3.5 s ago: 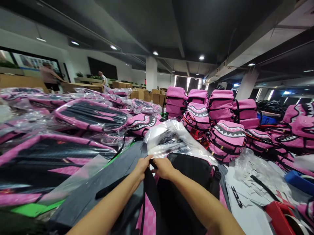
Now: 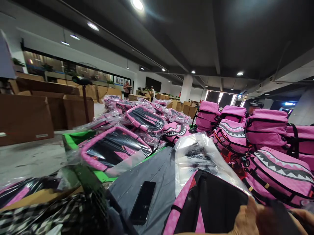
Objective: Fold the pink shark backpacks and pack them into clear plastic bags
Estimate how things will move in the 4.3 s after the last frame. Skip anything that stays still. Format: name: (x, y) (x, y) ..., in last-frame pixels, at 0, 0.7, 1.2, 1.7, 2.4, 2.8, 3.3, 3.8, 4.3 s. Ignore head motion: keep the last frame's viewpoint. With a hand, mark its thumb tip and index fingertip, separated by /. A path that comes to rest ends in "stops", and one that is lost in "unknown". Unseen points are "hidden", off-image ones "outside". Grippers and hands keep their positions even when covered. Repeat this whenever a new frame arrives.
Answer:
pink shark backpack: (211, 209) outside outside outside outside outside outside outside outside
left hand: (274, 221)/(270, 214) outside (208, 187)/(201, 174) (204, 206)/(208, 205) (227, 226)/(220, 197) (221, 216)/(222, 195) (208, 194)/(210, 195) stops

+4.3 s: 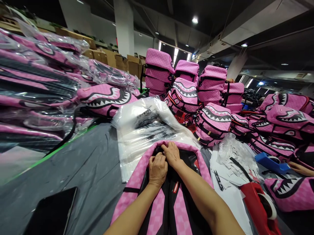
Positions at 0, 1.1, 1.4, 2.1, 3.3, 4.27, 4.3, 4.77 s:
pink shark backpack: (167, 196) (163, 217) (160, 211) (162, 199) (167, 182) (169, 194) (170, 195) (172, 204)
clear plastic bag: hidden hidden hidden hidden hidden (150, 134) (150, 135) (152, 154)
left hand: (163, 160)/(167, 158) (172, 160)/(173, 158) outside (176, 203)/(180, 186) (178, 191)/(178, 168) unknown
right hand: (163, 150)/(162, 147) (164, 211)/(165, 209) (165, 191)/(165, 191) outside unknown

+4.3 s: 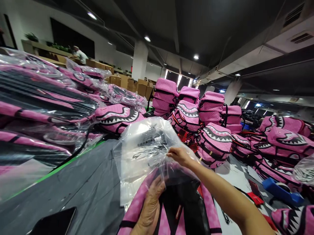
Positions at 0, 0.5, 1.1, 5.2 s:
clear plastic bag: (155, 153) (155, 173) (158, 186) (167, 216)
right hand: (165, 154)/(169, 157) (170, 188)/(168, 192) (145, 191)/(145, 183) outside

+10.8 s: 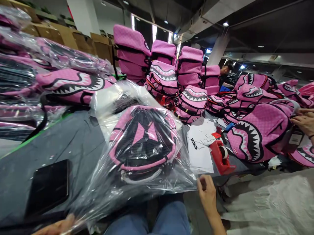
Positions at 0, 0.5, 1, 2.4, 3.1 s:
clear plastic bag: (141, 155) (138, 160) (146, 161) (142, 159) (141, 157)
right hand: (199, 176)/(199, 180) (206, 197)/(209, 205) (193, 174)/(197, 182) (202, 160)/(198, 163) (199, 160)/(195, 162)

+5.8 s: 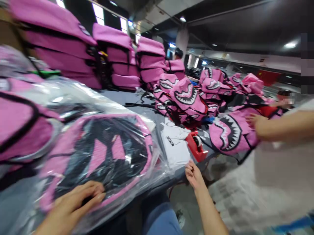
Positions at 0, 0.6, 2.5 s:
left hand: (105, 192)/(100, 199) (105, 188)/(103, 199) (61, 209)/(52, 219)
right hand: (190, 156)/(192, 164) (132, 168)/(135, 160) (207, 155)/(210, 160)

